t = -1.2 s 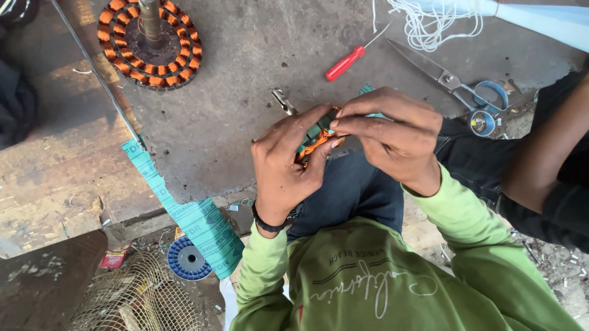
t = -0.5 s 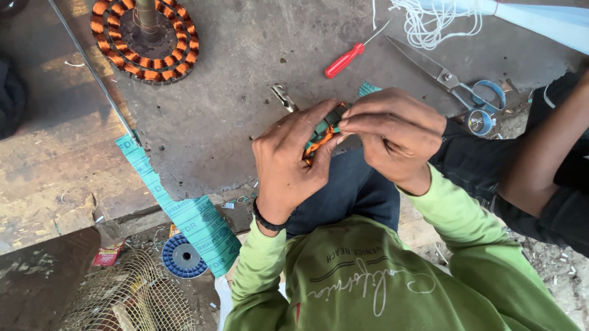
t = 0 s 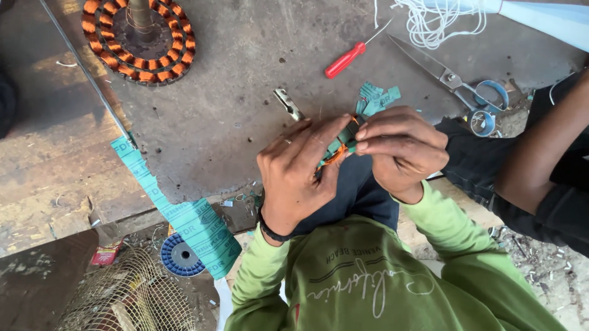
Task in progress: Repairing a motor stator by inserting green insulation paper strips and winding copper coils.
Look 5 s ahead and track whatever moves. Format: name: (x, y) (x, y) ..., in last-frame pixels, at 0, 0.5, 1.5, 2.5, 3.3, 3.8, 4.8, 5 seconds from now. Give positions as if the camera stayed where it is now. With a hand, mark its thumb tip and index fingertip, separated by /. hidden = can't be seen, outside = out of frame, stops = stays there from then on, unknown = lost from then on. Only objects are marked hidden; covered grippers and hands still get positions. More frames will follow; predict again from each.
copper-wound stator with green insulation: (339, 145) (343, 149) (341, 145) (328, 153) (319, 142) (315, 137) (273, 137) (268, 136)
small green insulation paper strip: (352, 145) (355, 153) hidden hidden hidden hidden (325, 71) (325, 71)
left hand: (340, 148)/(344, 117) (336, 155)/(348, 120) (336, 152)/(343, 121) (332, 154)/(322, 134) (333, 148)/(295, 107) (337, 151)/(320, 95) (252, 144)/(253, 114) (270, 137)/(253, 108)
right hand: (356, 135)/(362, 142) (358, 147)/(364, 151) (370, 153)/(360, 138) (347, 165)/(339, 154) (364, 83)/(363, 81) (351, 156)/(350, 155) (331, 101)/(320, 79) (286, 144)/(280, 111)

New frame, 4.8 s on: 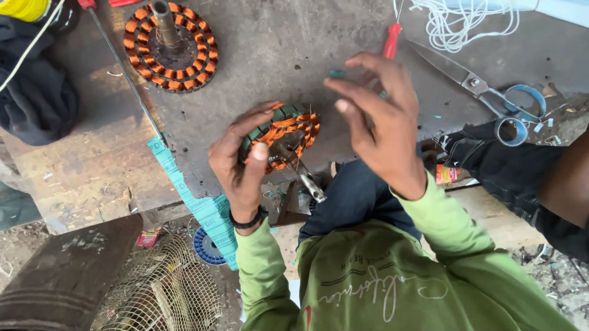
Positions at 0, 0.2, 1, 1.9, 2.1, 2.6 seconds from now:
copper-wound stator with green insulation: (283, 136) (279, 135) (276, 145) (289, 140) (287, 144) (296, 144)
small red-handled screwdriver: (393, 35) (393, 35) (393, 35) (393, 35) (374, 65) (385, 109)
left hand: (263, 141)/(267, 115) (281, 136)/(267, 109) (279, 144)/(266, 147) (291, 145)/(273, 143) (289, 150)/(261, 142) (306, 149)/(295, 126)
right hand: (340, 105)/(330, 84) (296, 143)/(290, 113) (280, 156)/(286, 132) (358, 81)/(349, 58) (397, 80)/(366, 55) (402, 87)/(408, 50)

